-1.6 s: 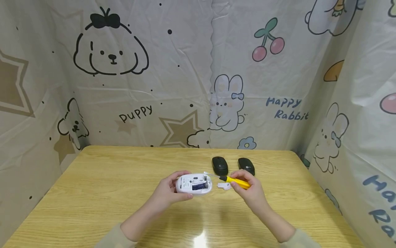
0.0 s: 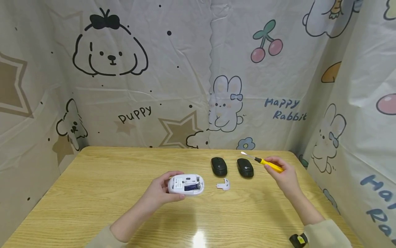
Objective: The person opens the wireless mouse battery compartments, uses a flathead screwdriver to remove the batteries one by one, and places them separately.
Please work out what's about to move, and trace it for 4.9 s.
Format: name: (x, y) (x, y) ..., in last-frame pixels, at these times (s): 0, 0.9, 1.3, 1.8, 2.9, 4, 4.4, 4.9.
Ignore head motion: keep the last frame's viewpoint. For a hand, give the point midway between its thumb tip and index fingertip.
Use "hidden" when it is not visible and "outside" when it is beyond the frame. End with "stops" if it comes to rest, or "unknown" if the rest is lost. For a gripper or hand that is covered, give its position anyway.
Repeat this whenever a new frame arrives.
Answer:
yellow-handled screwdriver: (264, 162) (271, 165) (271, 169) (270, 171) (271, 176) stops
right hand: (263, 161) (270, 165) (271, 168) (270, 171) (270, 175) (260, 161) (252, 158) (241, 164)

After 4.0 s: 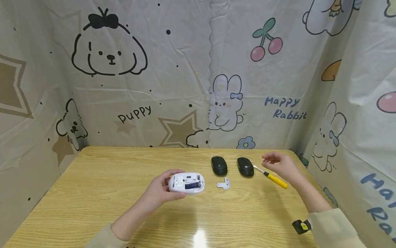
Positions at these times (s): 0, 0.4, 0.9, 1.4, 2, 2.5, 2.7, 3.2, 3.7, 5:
white wireless mouse: (187, 183) (188, 181) (189, 181) (193, 180) (196, 182) (197, 183) (197, 183) (197, 181) (194, 178) (194, 179)
dark blue battery: (192, 185) (193, 183) (195, 183) (200, 182) (203, 184) (204, 186) (205, 186) (208, 183) (215, 177) (237, 177)
left hand: (185, 181) (186, 179) (187, 179) (192, 178) (195, 180) (196, 181) (196, 181) (195, 180) (192, 177) (192, 177)
right hand: (260, 160) (252, 157) (241, 163) (223, 173) (211, 181) (209, 185) (209, 185) (214, 180) (222, 176) (241, 177)

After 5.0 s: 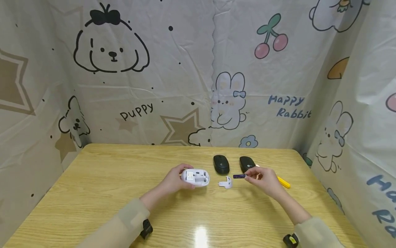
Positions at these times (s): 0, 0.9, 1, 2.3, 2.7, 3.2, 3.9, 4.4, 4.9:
dark blue battery: (239, 176) (244, 181) stops
left hand: (194, 176) (195, 177) (195, 177) (192, 175) (194, 163) (206, 155) (213, 150) (216, 154) (217, 158)
right hand: (243, 176) (248, 179) (248, 180) (249, 179) (247, 170) (240, 157) (229, 152) (225, 155) (224, 158)

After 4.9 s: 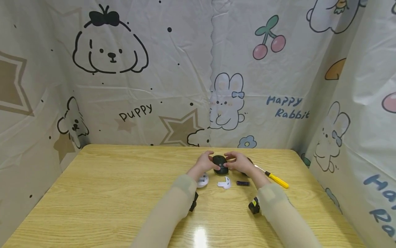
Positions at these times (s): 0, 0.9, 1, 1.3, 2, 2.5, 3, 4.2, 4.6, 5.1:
black wireless mouse: (220, 165) (219, 161) (219, 160) (218, 158) (217, 155) (217, 151) (216, 148) (209, 164) (206, 173) (205, 176)
left hand: (216, 159) (214, 156) (214, 155) (213, 153) (212, 152) (212, 148) (211, 145) (202, 161) (200, 170) (197, 176)
right hand: (223, 159) (222, 156) (222, 156) (221, 154) (221, 151) (221, 148) (221, 144) (216, 159) (214, 168) (213, 172)

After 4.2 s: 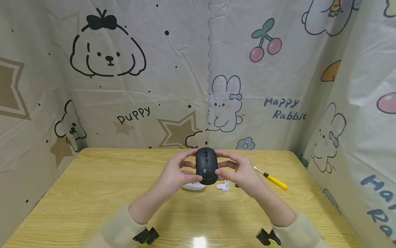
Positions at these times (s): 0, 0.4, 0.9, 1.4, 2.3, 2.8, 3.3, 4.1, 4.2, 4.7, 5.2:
black wireless mouse: (207, 166) (204, 175) (203, 178) (201, 179) (201, 181) (200, 182) (201, 183) (201, 190) (201, 190) (201, 193) (199, 201)
black battery cover: hidden hidden hidden hidden hidden hidden (202, 176) (203, 178) (203, 178) (203, 180) (204, 190)
left hand: (200, 163) (198, 172) (195, 178) (195, 181) (195, 182) (194, 182) (194, 183) (195, 184) (195, 185) (195, 186) (195, 193)
right hand: (214, 161) (212, 170) (211, 174) (210, 175) (209, 179) (208, 181) (208, 182) (208, 180) (208, 181) (208, 182) (207, 184)

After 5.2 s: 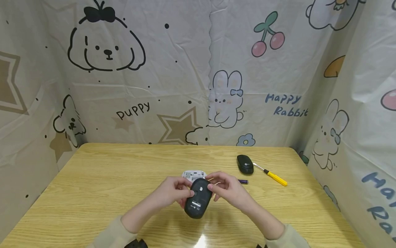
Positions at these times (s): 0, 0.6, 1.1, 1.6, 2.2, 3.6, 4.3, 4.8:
black wireless mouse: (199, 198) (199, 213) (199, 215) (204, 203) (207, 193) (203, 194) stops
black battery cover: (204, 187) (208, 205) (209, 207) (216, 199) (218, 193) (214, 195) stops
left hand: (195, 189) (196, 201) (196, 202) (198, 188) (200, 189) (199, 194) stops
right hand: (207, 181) (202, 193) (203, 196) (210, 188) (214, 183) (208, 188) stops

